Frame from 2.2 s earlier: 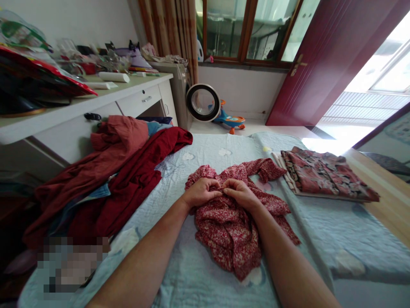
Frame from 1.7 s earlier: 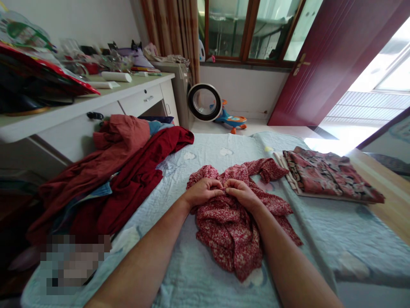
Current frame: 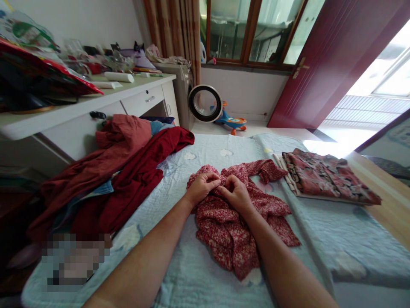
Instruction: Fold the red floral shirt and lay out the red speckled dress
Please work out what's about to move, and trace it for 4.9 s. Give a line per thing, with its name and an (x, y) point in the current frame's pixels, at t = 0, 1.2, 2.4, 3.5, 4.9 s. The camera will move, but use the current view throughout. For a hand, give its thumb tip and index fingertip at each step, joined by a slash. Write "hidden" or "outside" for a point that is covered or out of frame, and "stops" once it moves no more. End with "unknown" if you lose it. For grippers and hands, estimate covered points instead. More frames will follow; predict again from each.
right hand: (219, 187)/(228, 188) (215, 192)/(221, 193) (221, 185)/(222, 191) (223, 185)/(217, 183) (223, 185)/(218, 186)

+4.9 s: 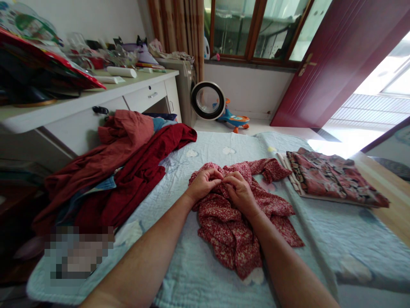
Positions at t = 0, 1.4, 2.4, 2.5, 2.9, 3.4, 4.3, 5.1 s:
left hand: (224, 181)/(223, 180) (221, 183)/(224, 180) (208, 167)/(208, 167) (211, 170)/(210, 168) (204, 166)/(207, 162) (210, 173)/(212, 169) (195, 161)/(197, 160) (193, 161)/(195, 161)

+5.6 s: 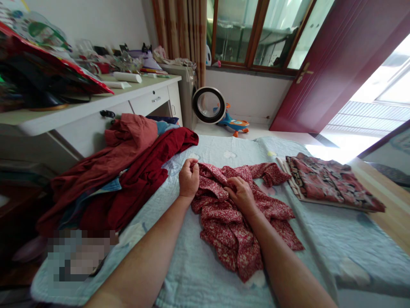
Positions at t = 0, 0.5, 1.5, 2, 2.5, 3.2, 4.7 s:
left hand: (196, 164)/(198, 163) (201, 166)/(201, 163) (207, 171)/(208, 169) (199, 166)/(201, 164) (203, 167)/(204, 168) (207, 171)/(207, 174) (223, 183)/(219, 184)
right hand: (225, 187)/(226, 183) (232, 181)/(230, 183) (227, 184)/(225, 182) (223, 188)/(221, 188) (250, 175)/(248, 174) (244, 181)/(242, 184) (260, 183)/(257, 182)

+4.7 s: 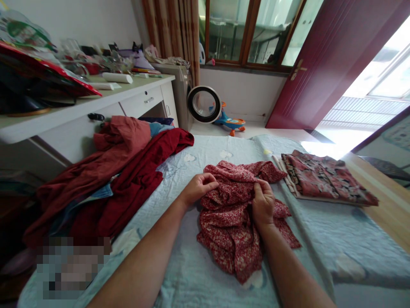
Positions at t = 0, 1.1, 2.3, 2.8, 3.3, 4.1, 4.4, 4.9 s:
red floral shirt: (234, 214) (227, 208) (226, 205) (223, 204) (227, 208) (230, 208) stops
left hand: (218, 184)/(215, 185) (169, 161)/(173, 164) (193, 166)/(194, 168) (177, 160)/(182, 168) (205, 177)/(203, 178) (214, 184)/(217, 183) (205, 174)/(210, 174) (217, 199)/(218, 199)
right hand: (256, 182)/(253, 182) (224, 221)/(228, 186) (262, 181)/(258, 178) (250, 186)/(250, 184) unknown

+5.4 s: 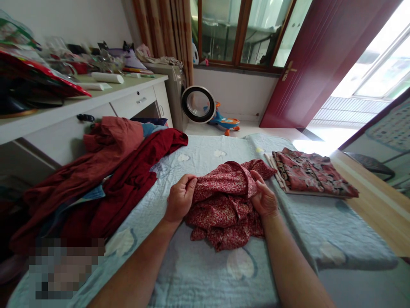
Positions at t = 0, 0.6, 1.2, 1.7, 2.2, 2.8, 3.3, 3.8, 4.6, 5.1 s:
left hand: (195, 180)/(198, 181) (193, 182)/(192, 187) (207, 206)/(208, 196) (188, 179)/(188, 179) (195, 187)/(194, 178) (184, 177)/(186, 176) (198, 187)/(197, 191) (204, 200)/(203, 202) (218, 206)/(217, 197) (208, 197)/(209, 198)
right hand: (256, 182)/(253, 172) (249, 186)/(249, 175) (256, 184)/(256, 171) (252, 182)/(253, 169) (246, 183)/(250, 170) (259, 177)/(258, 176) (250, 182)/(252, 176) (243, 185)/(242, 185) (260, 185)/(256, 175) (260, 186)/(258, 178)

